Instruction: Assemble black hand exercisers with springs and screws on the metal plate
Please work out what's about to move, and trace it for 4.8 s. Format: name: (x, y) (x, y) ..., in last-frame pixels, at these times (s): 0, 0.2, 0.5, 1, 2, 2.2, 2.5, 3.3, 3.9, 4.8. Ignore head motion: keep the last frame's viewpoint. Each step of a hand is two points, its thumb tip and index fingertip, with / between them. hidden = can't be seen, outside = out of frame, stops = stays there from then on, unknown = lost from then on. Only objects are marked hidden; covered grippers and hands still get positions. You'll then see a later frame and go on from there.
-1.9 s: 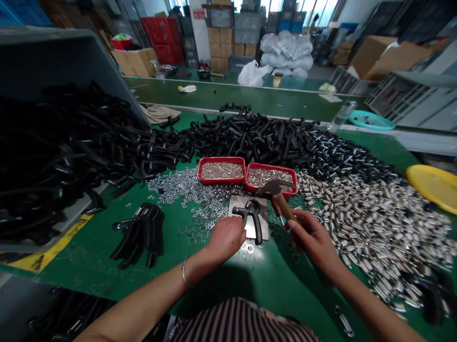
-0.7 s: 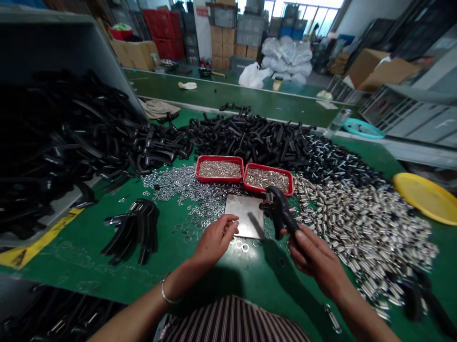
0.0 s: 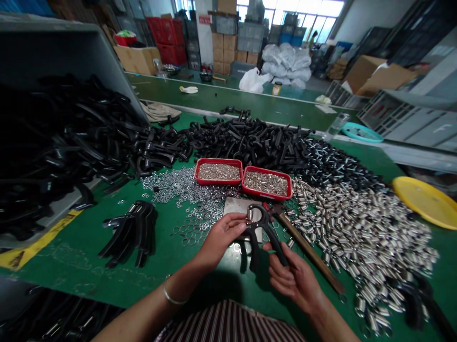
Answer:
black hand exerciser: (261, 232) (260, 233) (264, 233) (264, 236) (245, 224) (244, 228) (242, 224) (252, 227) (252, 230) (256, 241)
red-handled screwdriver: (267, 206) (267, 206) (267, 206) (267, 206) (267, 206) (266, 203) (273, 195) (287, 222) (272, 231) hidden
left hand: (245, 226)/(245, 217) (248, 227)/(248, 219) (252, 232)/(251, 222) (256, 237)/(257, 231) (241, 218)/(241, 220) (241, 221)/(241, 224) (240, 218)/(242, 222) (249, 221)/(251, 226) (254, 225)/(252, 225) (245, 226)/(250, 244)
right hand: (282, 244)/(267, 248) (280, 245)/(266, 249) (282, 244)/(268, 247) (282, 249)/(267, 251) (268, 209)/(271, 207) (264, 205)/(268, 206) (271, 198)/(275, 195) (281, 224)/(284, 216) (264, 234)/(266, 221) (268, 235)/(261, 239)

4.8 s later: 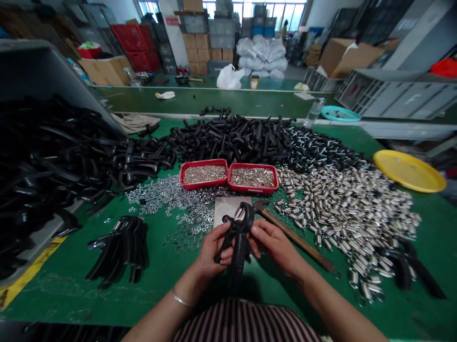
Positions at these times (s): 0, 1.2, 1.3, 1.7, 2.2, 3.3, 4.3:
black hand exerciser: (239, 236) (238, 217) (236, 217) (232, 218) stops
small metal pin: hidden hidden hidden (242, 177) (256, 202) (254, 232) (259, 236)
left hand: (231, 223)/(239, 240) (239, 220)/(237, 223) (239, 213)/(235, 219) (241, 176)/(241, 178) (257, 199)/(256, 201) (254, 228)/(253, 230) (260, 233)/(263, 237)
right hand: (254, 228)/(248, 233) (275, 223)/(274, 226) (276, 223)/(275, 226) (283, 223)/(284, 224) (277, 220)/(273, 218) (259, 232)/(259, 231) (261, 239)/(265, 237)

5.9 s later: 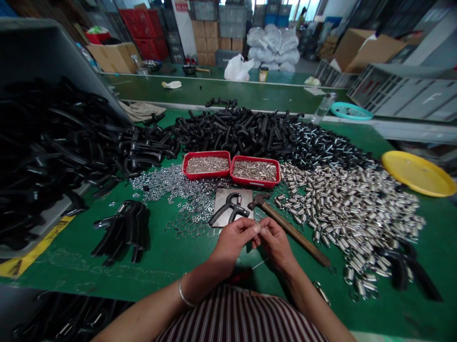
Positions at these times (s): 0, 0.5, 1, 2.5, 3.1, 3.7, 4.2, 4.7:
wooden-handled hammer: (291, 230) (291, 230) (291, 230) (291, 230) (291, 230) (287, 221) (285, 226) (281, 216)
small metal pin: (259, 226) (259, 224) (259, 224) (232, 206) hidden hidden hidden hidden
left hand: (261, 227)/(260, 232) (259, 223)/(260, 229) (259, 223)/(260, 229) (233, 209)/(233, 209) (236, 203)/(233, 206) (241, 221)/(242, 203) (236, 219)/(230, 196) (228, 206)/(227, 207)
right hand: (259, 229)/(259, 230) (259, 227)/(260, 230) (259, 225)/(260, 229) (254, 232)/(257, 238) (341, 214)/(335, 208) (286, 218)/(279, 218) (279, 219)/(281, 219) (279, 216)/(279, 213)

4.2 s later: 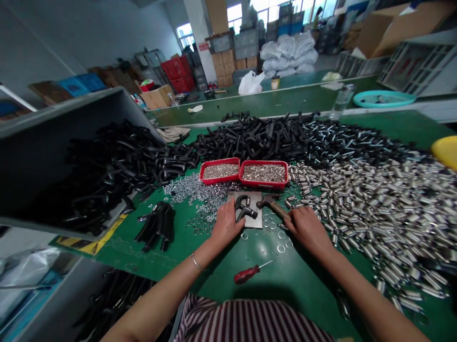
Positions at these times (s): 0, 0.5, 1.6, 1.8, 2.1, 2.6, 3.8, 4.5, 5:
wooden-handled hammer: (291, 226) (288, 216) (271, 206) (271, 210) (295, 206) (293, 216) (293, 212) (284, 225) (285, 222)
small metal rivet: hidden hidden hidden hidden hidden hidden (217, 167) (242, 204) (244, 204)
left hand: (243, 219)/(236, 197) (235, 206)/(235, 207) (242, 217)/(232, 194) (242, 217)/(232, 193) (236, 207)/(234, 194) (243, 216)/(240, 203) (216, 170)/(218, 169) (243, 206)/(242, 207) (243, 209)/(243, 211)
right hand: (286, 220)/(289, 219) (285, 216)/(287, 214) (272, 216)/(262, 202) (271, 215)/(265, 205) (292, 206)/(292, 200) (274, 203)/(271, 201) (290, 214)/(289, 209) (282, 221)/(281, 222) (283, 223)/(278, 215)

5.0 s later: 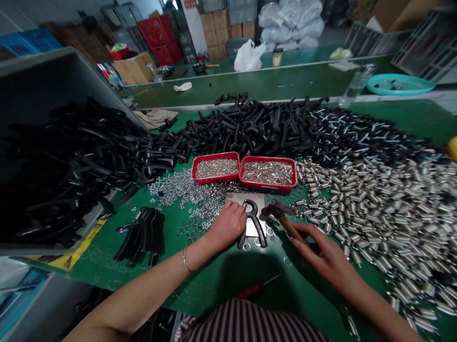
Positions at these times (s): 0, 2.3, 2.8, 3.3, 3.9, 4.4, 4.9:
wooden-handled hammer: (297, 237) hidden (334, 241) stops
black hand exerciser: (251, 221) (187, 220) (134, 236) (130, 238) (147, 278) (153, 285) hidden
stack of black hand exercisers: (143, 234) (143, 234) (134, 237) (144, 238) (163, 250) (169, 255) (163, 292)
left hand: (245, 217)/(244, 218) (174, 230)/(175, 226) (105, 236)/(112, 251) (108, 240)/(136, 243) (164, 290)/(167, 260) (155, 277)/(164, 276) unknown

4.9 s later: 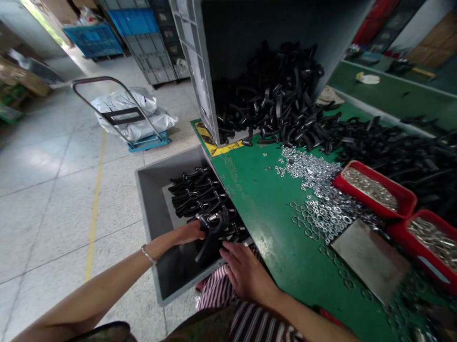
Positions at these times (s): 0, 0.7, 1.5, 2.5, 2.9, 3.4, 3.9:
red-handled screwdriver: (328, 316) (330, 325) (333, 338) hidden hidden outside outside
stack of black hand exercisers: (245, 227) (215, 246) hidden hidden hidden hidden hidden
right hand: (227, 267)/(218, 249) (228, 262)/(226, 246) outside/(334, 341) outside outside outside unknown

